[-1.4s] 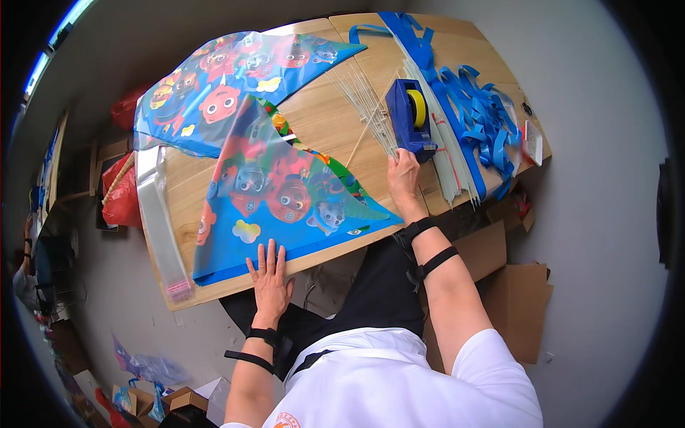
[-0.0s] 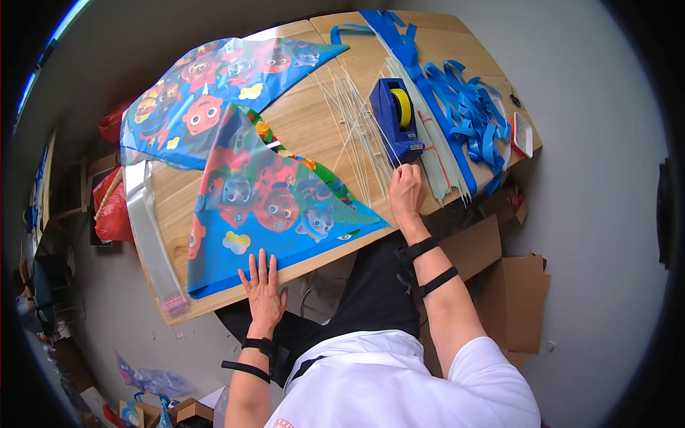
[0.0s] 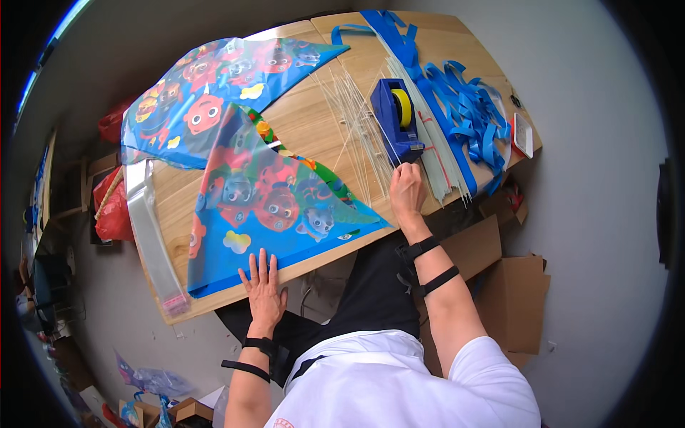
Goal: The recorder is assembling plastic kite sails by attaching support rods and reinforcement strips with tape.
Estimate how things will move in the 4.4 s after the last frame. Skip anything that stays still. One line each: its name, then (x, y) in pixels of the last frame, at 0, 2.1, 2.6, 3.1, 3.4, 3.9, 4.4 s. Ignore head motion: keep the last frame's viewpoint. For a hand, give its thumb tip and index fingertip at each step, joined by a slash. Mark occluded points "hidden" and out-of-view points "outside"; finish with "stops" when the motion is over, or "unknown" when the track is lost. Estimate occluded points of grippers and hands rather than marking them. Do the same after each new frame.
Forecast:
thin white rod with connector: (377, 128) (299, 244) (299, 245) (291, 247) stops
right hand: (397, 170)/(400, 174) (321, 234)/(321, 231) (316, 237)/(316, 234) (308, 240)/(307, 234) stops

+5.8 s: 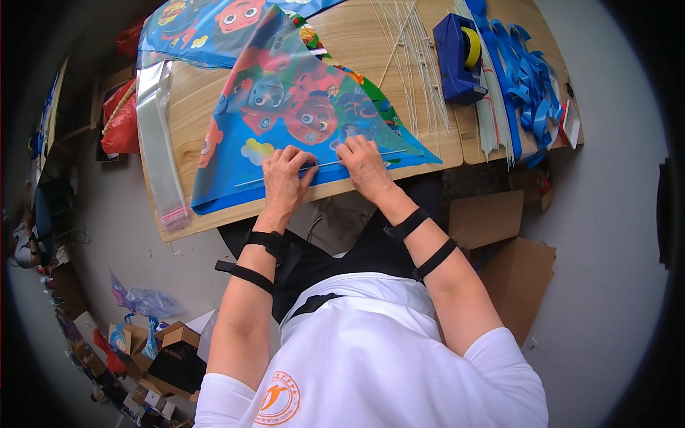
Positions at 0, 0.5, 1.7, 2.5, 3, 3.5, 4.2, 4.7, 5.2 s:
left hand: (314, 169)/(312, 161) (316, 168)/(314, 160) (311, 172)/(311, 159) (310, 170)/(310, 160) (312, 170)/(311, 162) (311, 172)/(309, 155) (329, 200)/(330, 188) (326, 211)/(329, 201) (350, 206)/(355, 199)
right hand: (345, 159)/(342, 156) (348, 159)/(346, 155) (345, 160)/(343, 155) (345, 159)/(342, 158) (344, 161)/(342, 158) (341, 164)/(345, 155) (417, 82)/(418, 83) (431, 86)/(428, 93) (424, 91)/(424, 93)

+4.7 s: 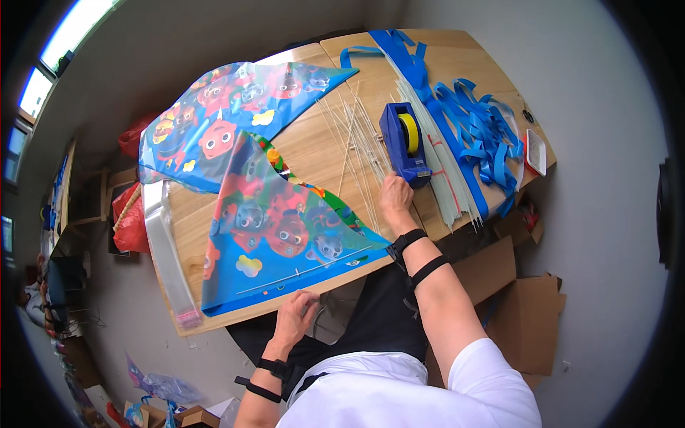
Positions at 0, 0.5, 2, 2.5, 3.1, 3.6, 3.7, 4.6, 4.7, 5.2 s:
thin white rod with connector: hidden hidden hidden (385, 164) (384, 171) (415, 240) stops
left hand: (315, 307)/(316, 298) (333, 301)/(336, 294) (372, 247)/(371, 244) (363, 217)/(359, 212) (379, 234)/(379, 229) (419, 304)/(420, 297) (421, 291)/(422, 286) (432, 283)/(429, 284) (430, 292)/(427, 295) (429, 289)/(428, 291)
right hand: (390, 176)/(390, 182) (385, 183)/(386, 184) (412, 208)/(412, 209) (401, 203)/(405, 206) (400, 211)/(403, 211) (424, 306)/(424, 300) (423, 320)/(424, 314) (421, 314)/(424, 309) (422, 313)/(424, 309) (430, 168)/(430, 167)

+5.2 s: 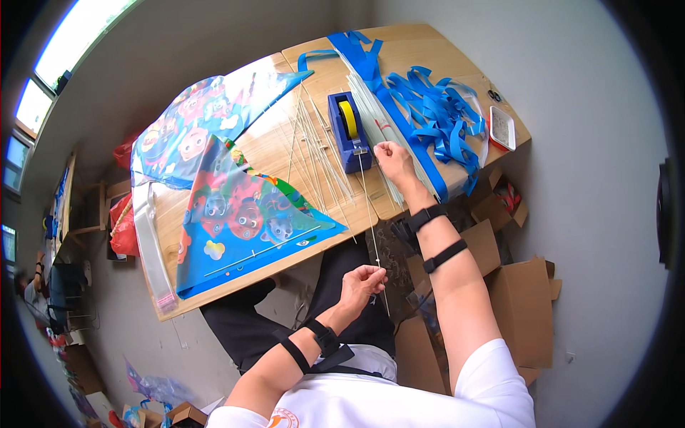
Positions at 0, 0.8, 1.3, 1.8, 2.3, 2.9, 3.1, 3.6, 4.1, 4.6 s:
thin white rod with connector: (371, 228) (380, 221) (386, 227) (343, 232) (338, 186) (338, 186) (338, 186) hidden hidden hidden
strip of clear tape: (367, 149) (374, 175) (396, 246) (388, 244) (384, 243) (313, 273) (288, 317) (275, 325) (259, 286) (258, 263)
left hand: (383, 269)/(384, 272) (392, 265)/(393, 269) (399, 260)/(399, 263) (359, 268)/(358, 272) (368, 159)/(366, 167) (244, 223)/(243, 218) (215, 295)/(214, 293) (213, 321)/(212, 318) (194, 304)/(195, 302) (189, 291)/(191, 289)
right hand: (374, 150)/(377, 150) (384, 198)/(390, 197) (413, 321)/(418, 314) (411, 322)/(411, 320) (401, 327)/(402, 324) (395, 319)/(397, 313) (369, 319)/(371, 316) (364, 315)/(365, 312) (345, 253)/(345, 248) (338, 234)/(342, 228)

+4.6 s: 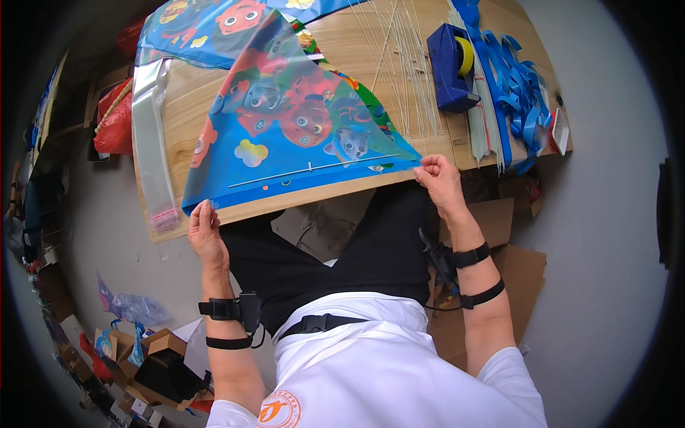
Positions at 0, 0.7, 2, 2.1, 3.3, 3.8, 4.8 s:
strip of clear tape: (315, 180) (315, 171) (305, 140) (305, 139) (315, 170) stops
left hand: (205, 205)/(207, 202) (214, 187)/(215, 186) (207, 170)/(209, 167) (206, 168)/(207, 164) (214, 186)/(216, 186) stops

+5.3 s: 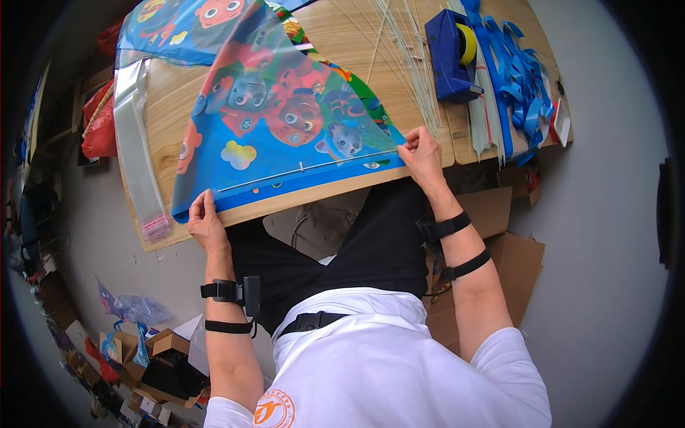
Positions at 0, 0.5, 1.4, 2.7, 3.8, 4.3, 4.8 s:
left hand: (207, 191)/(209, 191) (208, 191)/(209, 191) (215, 187)/(216, 189) (218, 190)/(216, 191) stops

